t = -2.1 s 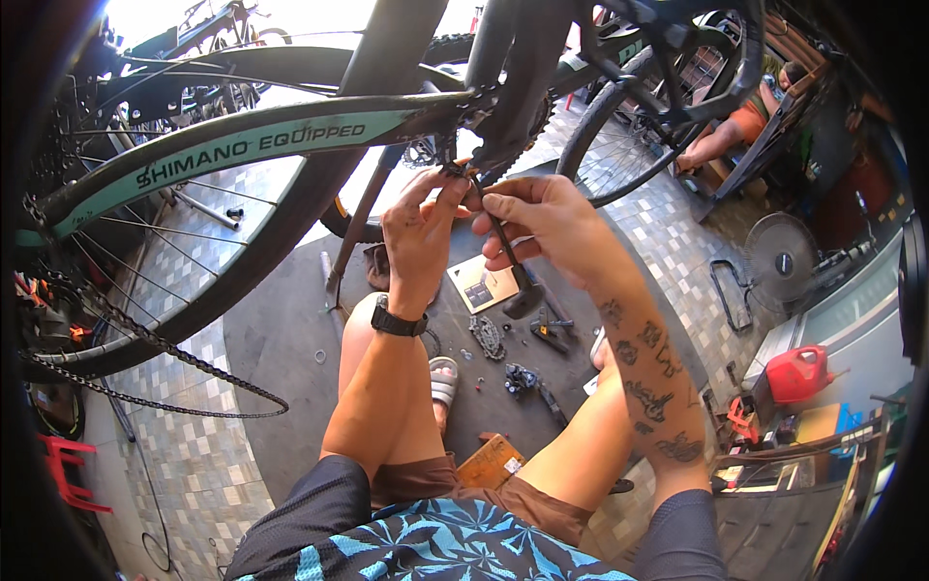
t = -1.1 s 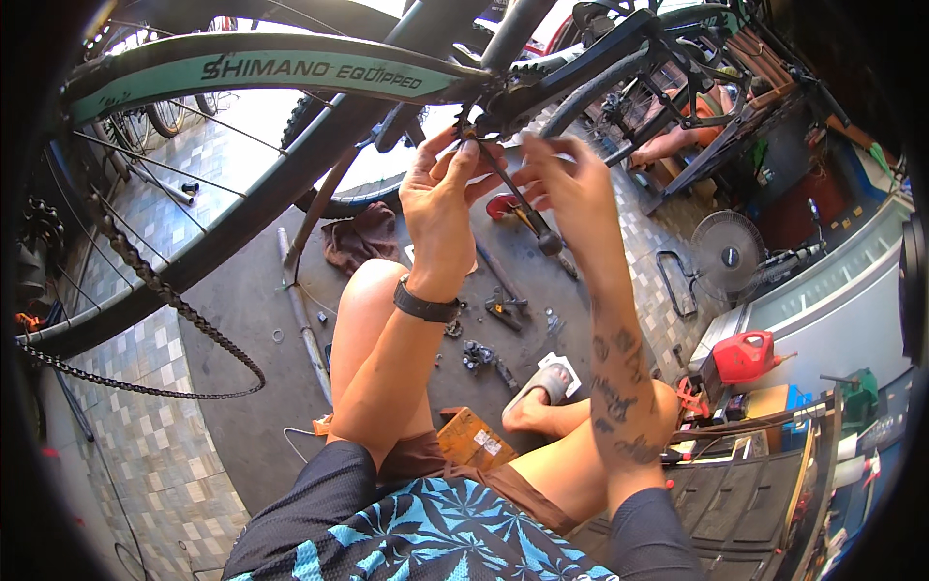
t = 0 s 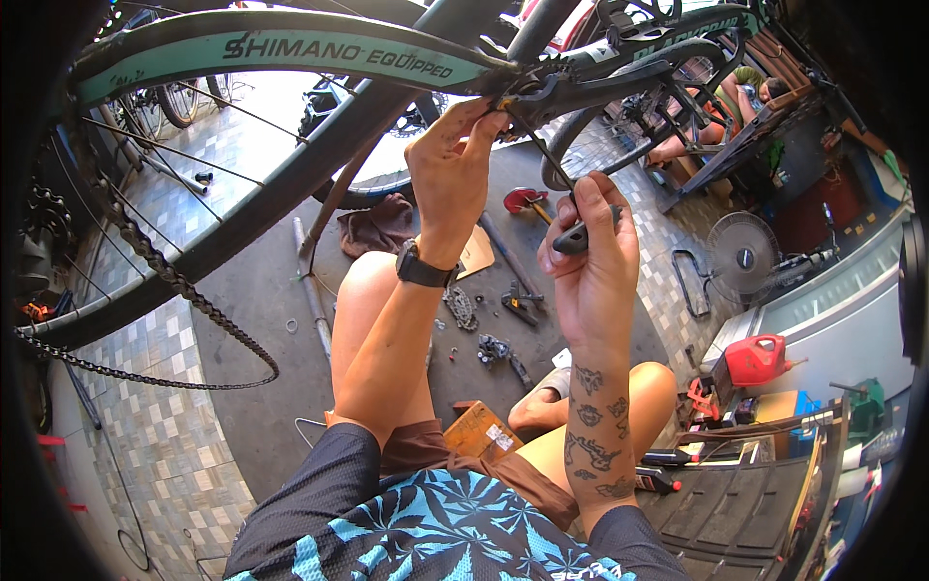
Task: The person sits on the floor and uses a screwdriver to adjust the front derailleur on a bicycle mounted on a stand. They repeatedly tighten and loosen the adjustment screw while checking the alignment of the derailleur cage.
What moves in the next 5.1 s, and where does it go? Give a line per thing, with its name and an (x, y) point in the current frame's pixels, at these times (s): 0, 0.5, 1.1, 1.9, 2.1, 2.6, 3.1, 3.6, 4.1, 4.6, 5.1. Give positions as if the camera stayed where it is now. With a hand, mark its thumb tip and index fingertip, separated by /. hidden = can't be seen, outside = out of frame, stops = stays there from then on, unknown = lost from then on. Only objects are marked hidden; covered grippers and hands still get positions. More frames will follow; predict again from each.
T-handle hex wrench with dark grip: (572, 203) (567, 208) (567, 210) (558, 218) (566, 223) (665, 237) (656, 227) (647, 219) (639, 211) (566, 232) (571, 245)
small silver nut: hidden hidden hidden hidden hidden hidden (437, 353) (472, 323) (531, 271) (524, 229) (535, 242)
left hand: (498, 118)/(492, 103) (496, 117)/(486, 104) (490, 121)/(482, 105) (487, 126)/(479, 110) (486, 126)/(477, 110) (487, 266)/(484, 268) (432, 361)/(426, 358) (447, 352)/(439, 348) (524, 269)/(529, 267) (518, 233)/(523, 230) (538, 243)/(537, 236)
right hand: (592, 186)/(586, 182) (609, 189)/(564, 194) (627, 206)/(623, 198) (583, 219)/(566, 216) (573, 232)/(572, 223) (674, 213)/(661, 223) (666, 284)/(654, 288) (665, 285)/(654, 287) (628, 206)/(623, 208) (541, 235)/(534, 232) (550, 249)/(546, 249)

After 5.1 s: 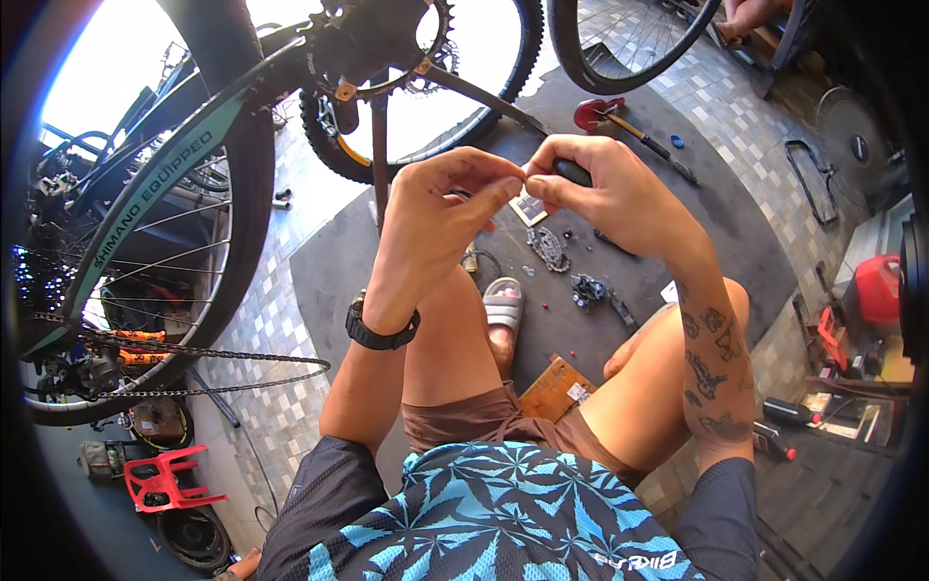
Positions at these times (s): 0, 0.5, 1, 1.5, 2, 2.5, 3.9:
T-handle hex wrench with dark grip: (572, 171) (566, 136) (554, 125) (536, 109) (542, 103) stops
small silver nut: (524, 180) (440, 98) (329, 16) (309, 16) (333, 6) (336, 6) hidden
left hand: (514, 185)/(515, 175) (338, 54)/(337, 41) (311, 8)/(291, 3) (290, 2)/outside outside outside outside
right hand: (535, 187)/(540, 185) (513, 141)/(521, 137) (507, 132)/(513, 126) (492, 119)/(498, 115) (495, 112)/(502, 107) (494, 112)/(500, 109) (497, 108)/(505, 103)

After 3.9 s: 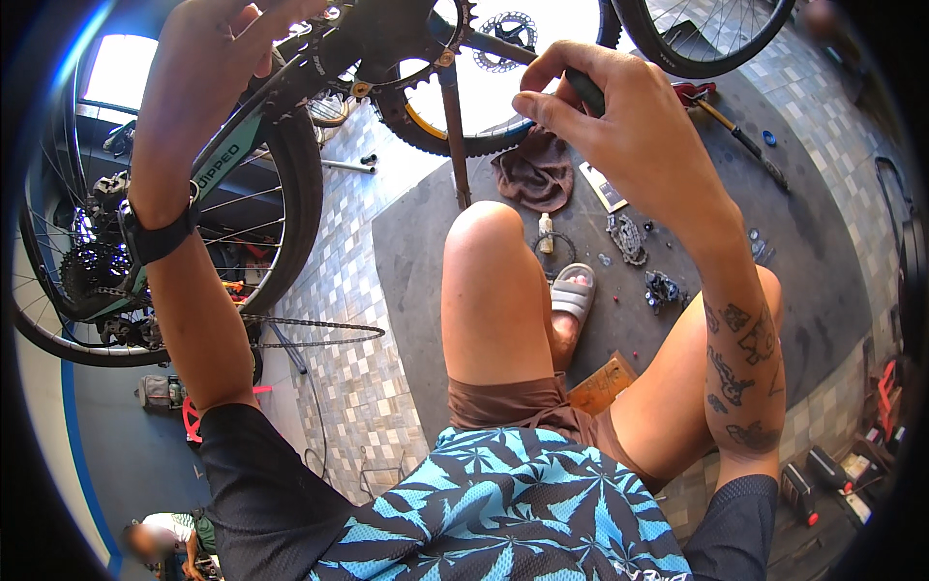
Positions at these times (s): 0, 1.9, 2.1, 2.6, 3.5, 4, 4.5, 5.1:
left hand: (304, 9)/outside (308, 10)/outside (301, 26)/(303, 2) (320, 27)/(322, 6) (300, 37)/(305, 15) (309, 11)/outside (307, 20)/outside (306, 23)/(316, 3)
right hand: (530, 97)/(543, 91) outside outside outside outside outside outside outside

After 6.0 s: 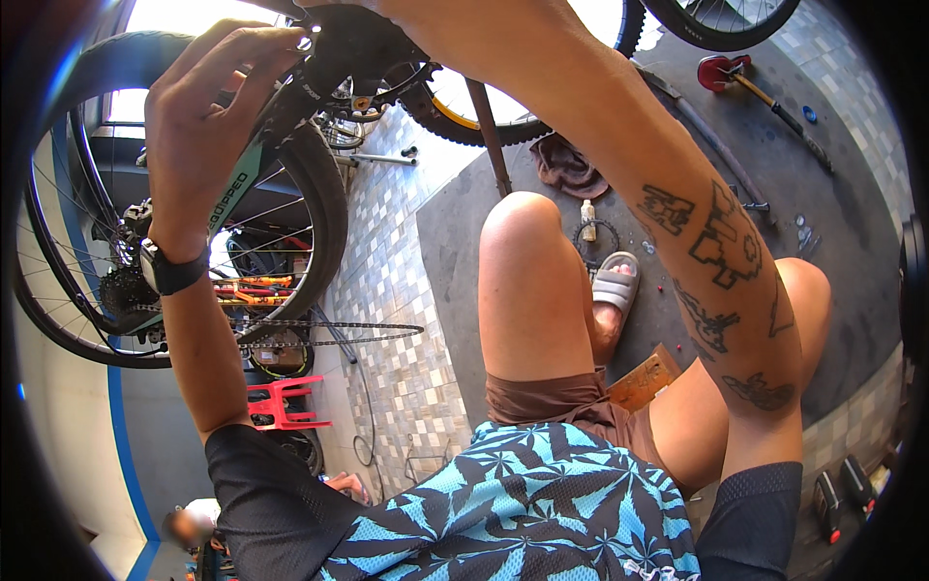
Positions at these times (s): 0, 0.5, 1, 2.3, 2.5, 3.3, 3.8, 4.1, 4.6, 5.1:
left hand: (285, 55)/(299, 30) (285, 58)/(294, 36) (285, 55)/(297, 33) (656, 293)/(651, 282) (665, 277)/(663, 273) (669, 298)/(669, 291) (673, 346)/(676, 343) (698, 289)/(698, 291) (373, 160)/(371, 119) (248, 35)/(265, 42)

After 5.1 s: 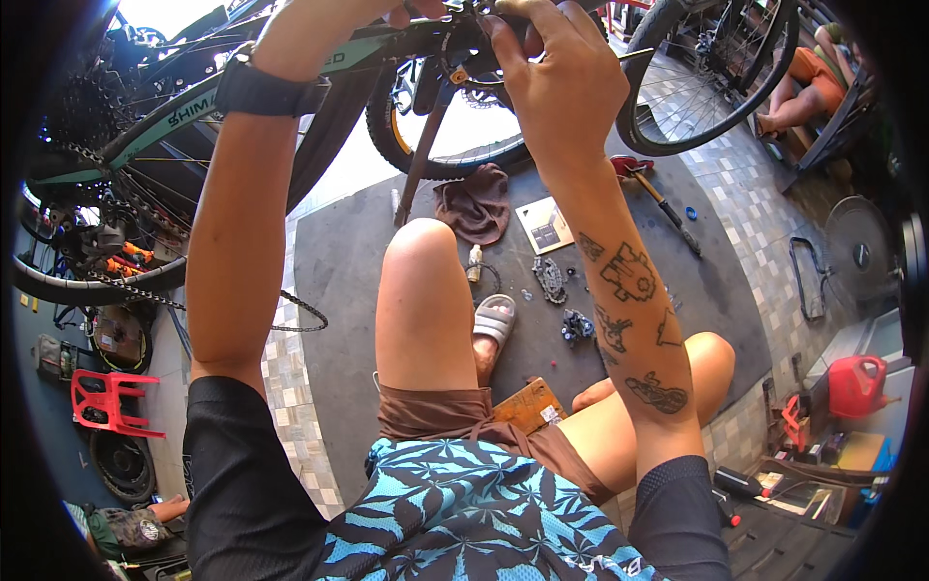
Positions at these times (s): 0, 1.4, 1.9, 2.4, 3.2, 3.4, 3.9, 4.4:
T-handle hex wrench with dark grip: (627, 57) (610, 68) (611, 273) hidden hidden hidden hidden (530, 194)
left hand: outside (472, 2)/(512, 0) unknown
right hand: (501, 20)/(513, 4) (496, 17)/(513, 5) (578, 272)/(579, 279) (553, 357)/(558, 355) (553, 347)/(557, 346) (548, 355)/(554, 352) (538, 295)/(539, 296) (546, 229)/(547, 217)

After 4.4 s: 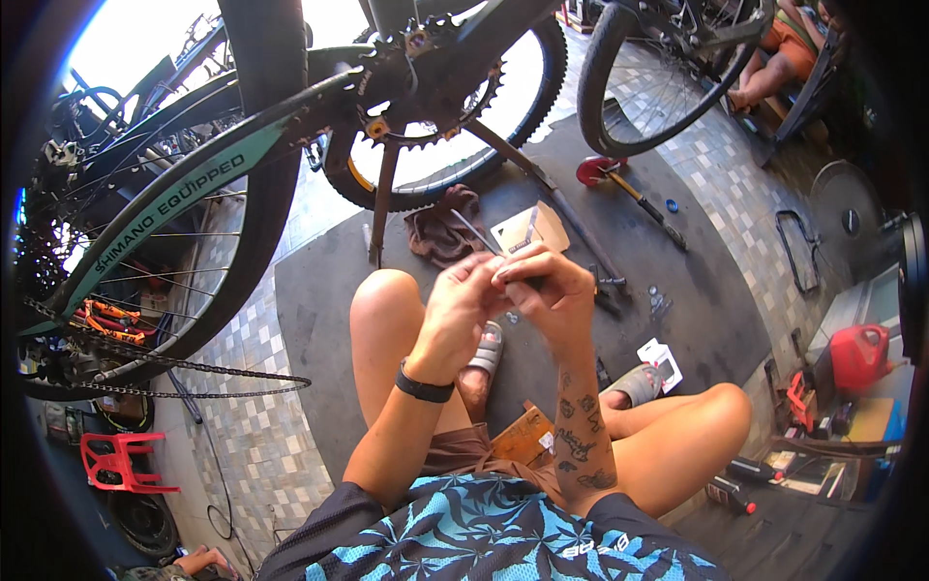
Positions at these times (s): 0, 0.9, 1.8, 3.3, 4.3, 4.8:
T-handle hex wrench with dark grip: (489, 245) (521, 281) (544, 280) (596, 110) (588, 116) (594, 121)
small red bolt: hidden (481, 306) (602, 101) hidden hidden hidden
left hand: (493, 261)/(505, 258) (469, 318)/(480, 309) (508, 242)/(516, 224) (402, 25)/(392, 28) (422, 19)/(418, 16) (414, 8)/(407, 6)
right hand: (512, 281)/(511, 270) (544, 279)/(535, 261) (568, 191)/(566, 173) (460, 52)/(500, 68) (445, 54)/(481, 66) (454, 62)/(489, 79)

